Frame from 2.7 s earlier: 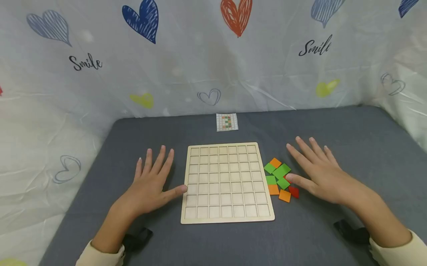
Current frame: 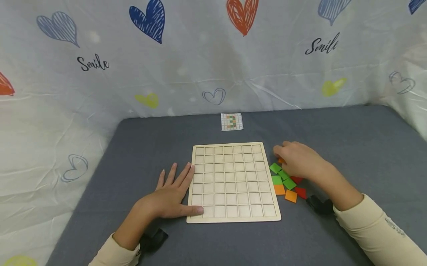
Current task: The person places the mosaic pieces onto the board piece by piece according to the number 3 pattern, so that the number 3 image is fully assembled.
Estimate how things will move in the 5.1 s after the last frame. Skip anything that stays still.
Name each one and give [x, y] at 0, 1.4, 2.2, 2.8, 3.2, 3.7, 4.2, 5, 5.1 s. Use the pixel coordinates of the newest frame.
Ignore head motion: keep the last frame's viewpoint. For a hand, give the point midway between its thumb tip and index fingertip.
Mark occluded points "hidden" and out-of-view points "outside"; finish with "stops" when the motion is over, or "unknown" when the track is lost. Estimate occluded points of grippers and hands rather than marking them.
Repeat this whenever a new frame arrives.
orange square tile: [281, 160] [240, 157] [226, 158] [218, 159] stops
right hand: [279, 162] [240, 160] [225, 161] [219, 161] [218, 163] [220, 174] [252, 177] [278, 173] [277, 172]

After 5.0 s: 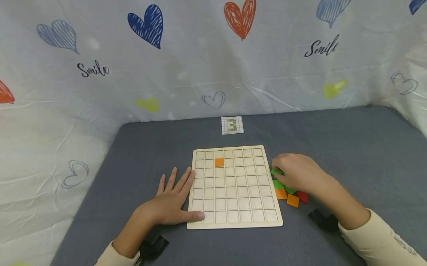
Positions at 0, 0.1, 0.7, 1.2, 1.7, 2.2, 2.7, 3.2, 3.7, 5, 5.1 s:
green square tile: [276, 172] [276, 172] [276, 167] [258, 166] [245, 165] [232, 166] [229, 164] stops
right hand: [278, 176] [278, 176] [275, 169] [259, 167] [245, 166] [236, 166] [232, 164] [230, 165] [239, 177] [299, 182] [300, 183]

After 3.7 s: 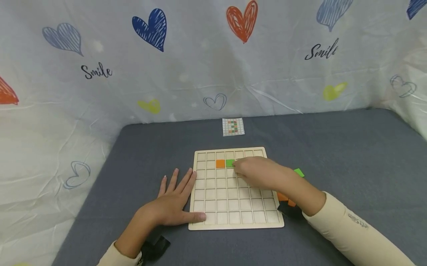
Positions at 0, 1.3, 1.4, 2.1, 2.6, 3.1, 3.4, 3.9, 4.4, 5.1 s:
red quarter-circle tile: hidden [299, 182] [299, 182] [299, 182] [298, 181] [290, 175] [286, 175] [275, 171] [257, 166] [240, 163]
right hand: [240, 178] [300, 183] [301, 184] [302, 187] [300, 184] [283, 178] [282, 178] [276, 174] [255, 169] [237, 165]

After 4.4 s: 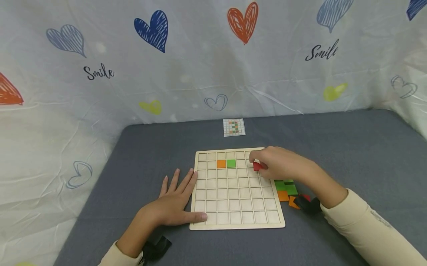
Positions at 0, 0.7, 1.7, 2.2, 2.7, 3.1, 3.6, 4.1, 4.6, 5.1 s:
red quarter-circle tile: [258, 166] [241, 163] stops
green square tile: [295, 172] [295, 172] [295, 172] [295, 172] [295, 172] [295, 172] [297, 172] [294, 169] [276, 169] [260, 171]
right hand: [256, 169] [238, 165] [239, 163] [243, 169] [262, 170] [291, 171] [297, 175] [292, 173] [276, 174] [259, 175]

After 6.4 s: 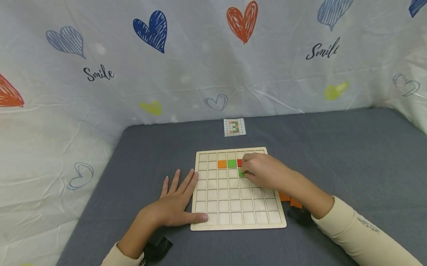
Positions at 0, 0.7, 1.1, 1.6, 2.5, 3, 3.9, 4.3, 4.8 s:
orange square tile: [296, 203] [296, 203] [296, 203] [296, 203] [296, 203] [296, 203] [297, 200] [288, 194] [268, 186]
right hand: [246, 176] [257, 181] [282, 183] [289, 185] [290, 185] [291, 192] [295, 203] [288, 198] [267, 190]

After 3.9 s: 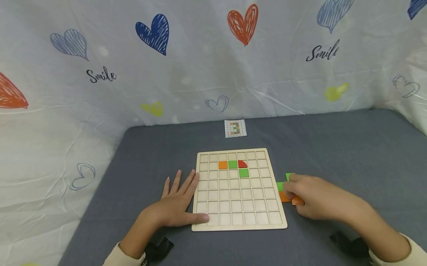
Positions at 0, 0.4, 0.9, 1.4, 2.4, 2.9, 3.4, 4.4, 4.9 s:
orange square tile: [298, 201] [288, 194] [268, 186] [254, 186] [244, 185] stops
right hand: [295, 203] [289, 198] [268, 190] [255, 188] [245, 187] [246, 190] [251, 191] [252, 195] [247, 200]

